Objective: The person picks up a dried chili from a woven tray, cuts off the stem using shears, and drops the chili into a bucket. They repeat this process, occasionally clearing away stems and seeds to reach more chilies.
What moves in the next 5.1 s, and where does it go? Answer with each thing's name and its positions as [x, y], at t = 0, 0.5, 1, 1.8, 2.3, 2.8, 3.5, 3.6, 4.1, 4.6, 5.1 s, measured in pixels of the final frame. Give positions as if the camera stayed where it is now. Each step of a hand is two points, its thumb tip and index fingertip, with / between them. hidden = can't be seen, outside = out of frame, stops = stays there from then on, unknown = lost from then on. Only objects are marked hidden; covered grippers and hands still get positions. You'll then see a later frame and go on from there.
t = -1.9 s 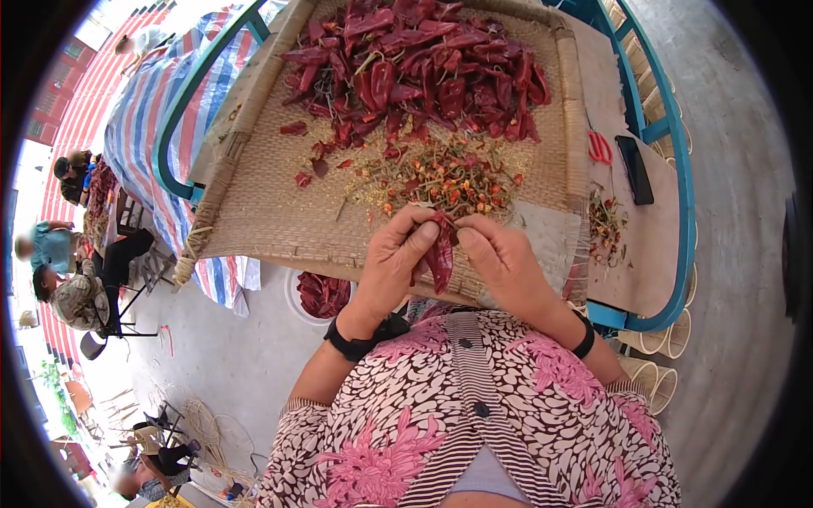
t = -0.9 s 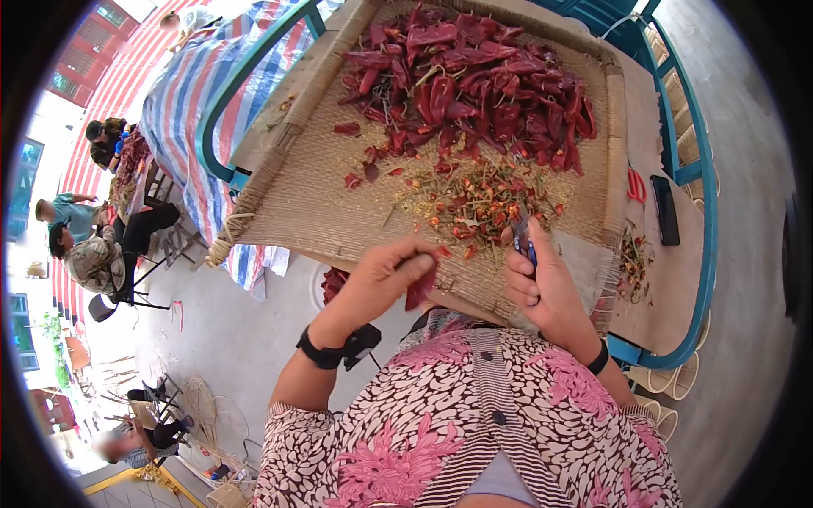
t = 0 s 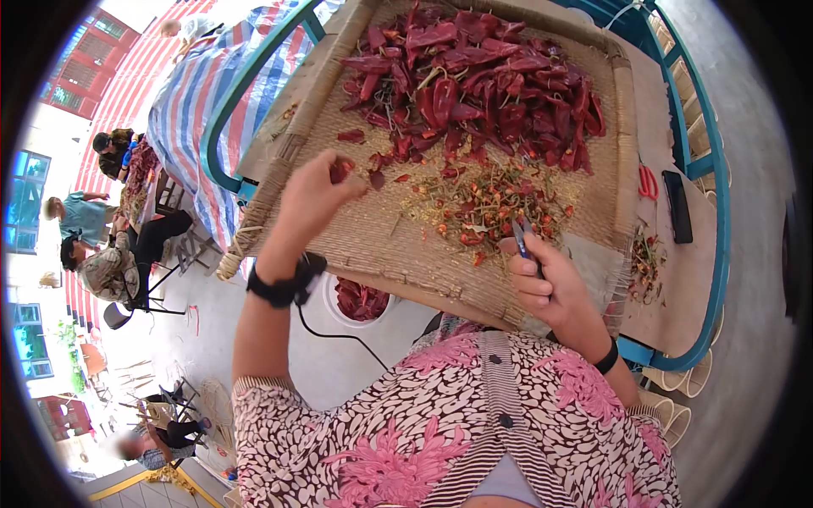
small blue-handled shears: [523, 244] [526, 245] [516, 248] [505, 242] [517, 235] [516, 246] [518, 251] [517, 247] [519, 242] [522, 249] [535, 249]
long dried red chili: [340, 169] [352, 129] [344, 220] [337, 320] hidden hidden hidden hidden hidden hidden hidden
narrow red chili piece: [351, 136] [359, 155] [372, 184] hidden hidden hidden hidden hidden hidden hidden hidden
dark red oval chili piece: [376, 179] [376, 179] [376, 179] [376, 179] [376, 179] [380, 180] [377, 202] [356, 227] [320, 307] hidden hidden
left hand: [359, 181]/[347, 168] [346, 130]/[347, 123] [356, 176]/[374, 159] [336, 304]/[337, 297] [298, 279]/[288, 269] [379, 167]/[374, 152] [354, 189]/[361, 178] [330, 219]/[337, 206] [313, 301]/[316, 297] [346, 304]/[355, 288] [358, 191]/[360, 175]
right hand: [529, 235]/[503, 237] [523, 249]/[504, 252] [520, 241]/[499, 241] [499, 248]/[486, 246] [506, 245]/[496, 242] [502, 258]/[496, 252] [504, 263]/[497, 257] [504, 261]/[497, 253] [507, 256]/[500, 247] [508, 262]/[501, 253] [522, 262]/[514, 253]

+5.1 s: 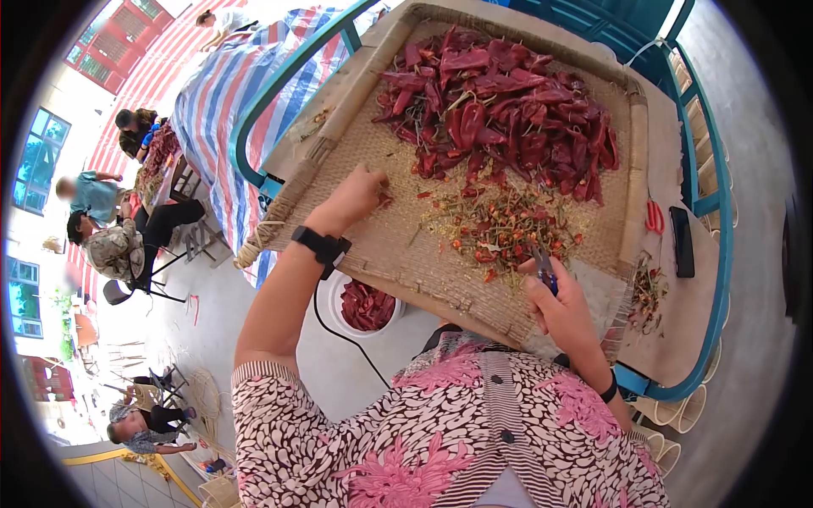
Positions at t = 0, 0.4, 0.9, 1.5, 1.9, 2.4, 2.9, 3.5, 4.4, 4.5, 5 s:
small blue-handled shears: [545, 269] [538, 269] [539, 271] [546, 257] [549, 251] [517, 267] [529, 242] [530, 249] [553, 256] [549, 257] [522, 266]
small red chili scrap: [384, 198] [393, 201] [382, 191] [459, 236] [484, 256] [483, 262] [481, 268] [475, 278] hidden hidden hidden
left hand: [380, 200]/[383, 186] [389, 211]/[389, 196] [388, 204]/[387, 193] [456, 246]/[479, 216] [472, 255]/[492, 226] [463, 279]/[495, 233] [479, 279]/[487, 270] [461, 266]/[480, 277] [352, 304]/[346, 305] [359, 307]/[351, 306] [422, 218]/[422, 194]
right hand: [532, 281]/[525, 272] [526, 281]/[519, 272] [526, 282]/[520, 275] [512, 276]/[521, 260] [508, 265]/[522, 248] [489, 267]/[501, 250] [492, 257]/[502, 253] [492, 262]/[503, 256] [531, 266]/[534, 256] [531, 265]/[534, 257] [513, 273]/[518, 265]

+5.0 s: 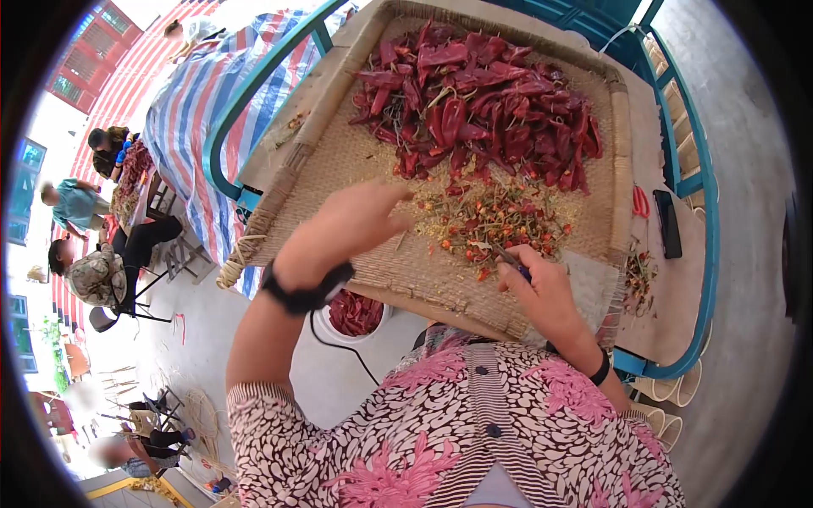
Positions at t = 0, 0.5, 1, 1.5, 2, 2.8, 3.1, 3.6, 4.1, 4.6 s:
small blue-handled shears: [511, 260] [523, 275] [521, 273] [519, 266] [525, 273] [508, 278] [515, 273] [516, 290] [543, 277] [533, 271]
short dried red chili: hidden [437, 194] [455, 218] [488, 245] [497, 257] [494, 267] [489, 260] [492, 264] [468, 259] [408, 185]
left hand: [406, 220]/[404, 195] [429, 222]/[435, 209] [460, 234]/[452, 226] [485, 254]/[489, 250] [496, 264]/[500, 267] [490, 271]/[498, 270] [491, 270]/[494, 269] [484, 270]/[497, 263] [455, 270]/[463, 265] [426, 194]/[417, 185]
right hand: [503, 268]/[506, 260] [515, 282]/[516, 270] [507, 274]/[512, 262] [511, 276]/[516, 257] [519, 284]/[521, 270] [520, 285]/[507, 291] [513, 279]/[510, 275] [522, 273]/[508, 295] [555, 260]/[530, 283] [530, 272]/[529, 237]

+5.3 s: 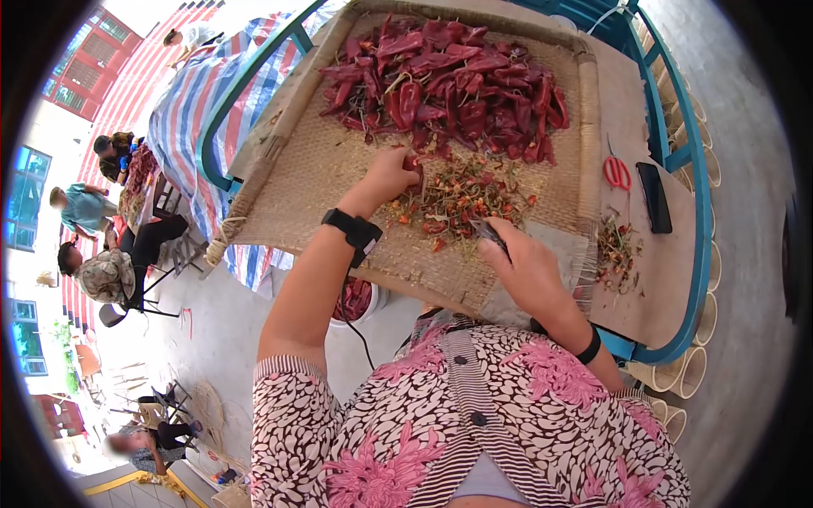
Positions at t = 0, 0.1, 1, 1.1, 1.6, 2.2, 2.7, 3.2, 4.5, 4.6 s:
small blue-handled shears: [490, 235] [493, 232] [473, 235] [472, 236] [468, 242] [465, 248] [461, 245] [464, 251] [473, 256] [472, 256]
short dried red chili: [410, 163] [401, 155] [417, 212] [418, 223] [409, 243] [418, 252] [432, 261] [427, 266] [413, 258] [414, 260]
dark red dried chili: [417, 178] [412, 175] [440, 213] [437, 220] [431, 227] [433, 236] [441, 238] [440, 238] [435, 244] [437, 248]
left hand: [415, 176]/[407, 162] [410, 169]/[405, 154] [432, 218]/[442, 196] [436, 229]/[447, 206] [431, 237]/[432, 217] [423, 247]/[431, 225] [433, 253]/[440, 227] [436, 249]/[437, 226] [437, 248]/[442, 240] [437, 249]/[443, 242]
right hand: [487, 244]/[492, 223] [487, 241]/[492, 219] [466, 246]/[473, 215] [466, 249]/[473, 219] [463, 254]/[468, 227] [463, 259]/[465, 235] [462, 254]/[458, 245] [474, 245]/[456, 258] [473, 268]/[475, 241] [473, 267]/[476, 241]

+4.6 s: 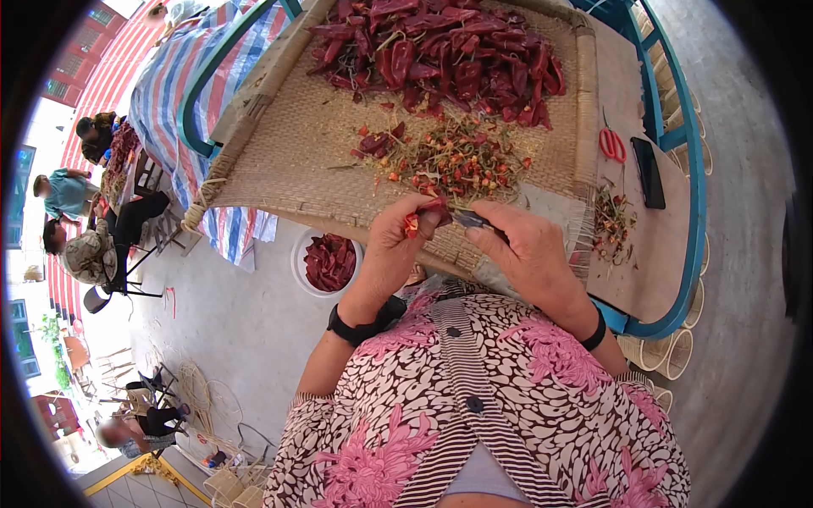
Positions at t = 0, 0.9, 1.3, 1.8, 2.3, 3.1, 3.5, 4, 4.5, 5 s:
small blue-handled shears: [475, 221] [484, 221] [478, 229] [474, 228] [538, 200] [503, 212] [496, 217] [499, 225] [499, 213] [468, 208]
short dried red chili: [410, 225] [402, 223] [403, 215] [419, 220] [419, 248] hidden hidden hidden hidden hidden
dark red dried chili: [436, 211] [445, 224] [438, 229] [461, 232] [460, 260] hidden hidden hidden hidden hidden
stubby dark red chili: [375, 144] [375, 144] [375, 144] [375, 144] [375, 144] [375, 144] [375, 144] [393, 145] [395, 135] [408, 177]
left hand: [436, 212]/[442, 206] [430, 209]/[449, 216] [440, 224]/[442, 217] [450, 214]/[459, 222] [455, 255]/[465, 261] [318, 273]/[309, 270] [317, 276]/[328, 261] [381, 145]/[386, 132] [398, 139]/[400, 128] [402, 182]/[411, 159]
right hand: [476, 233]/[479, 205] [477, 235]/[478, 209] [475, 245]/[479, 208] [488, 236]/[467, 238] [551, 188]/[524, 186] [513, 196]/[479, 199] [507, 197]/[474, 201] [512, 210]/[482, 211] [505, 215]/[486, 211] [467, 232]/[471, 186]

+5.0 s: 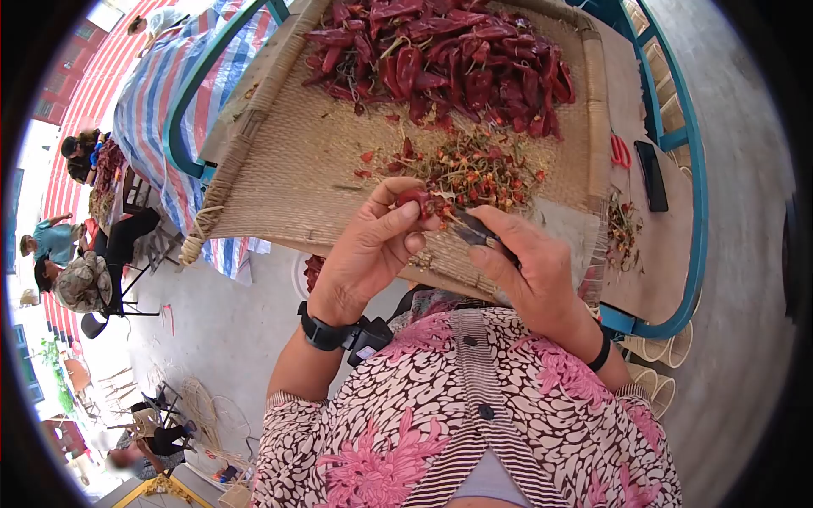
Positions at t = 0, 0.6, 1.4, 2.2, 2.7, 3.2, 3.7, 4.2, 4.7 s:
small blue-handled shears: [476, 231] [479, 227] [485, 231] [485, 231] [490, 227] [492, 231] [490, 236] [496, 243] [496, 233]
stubby dark red chili: [414, 202] [432, 212] [429, 219] [445, 218] [452, 216] [448, 218] [451, 221] [458, 229] [457, 225]
left hand: [407, 206]/[414, 181] [438, 223]/[445, 191] [444, 221]/[445, 215] [449, 219]/[452, 214] [451, 218]/[456, 212] [447, 214]/[452, 217] [447, 217]/[451, 223] [458, 225]/[462, 229] [466, 228]/[463, 225]
right hand: [476, 255]/[479, 209] [478, 249]/[483, 205] [483, 248]/[488, 213] [482, 246]/[487, 212] [490, 242]/[483, 217] [489, 248]/[484, 212] [489, 256]/[484, 214] [496, 261]/[489, 228] [493, 246]/[495, 218]

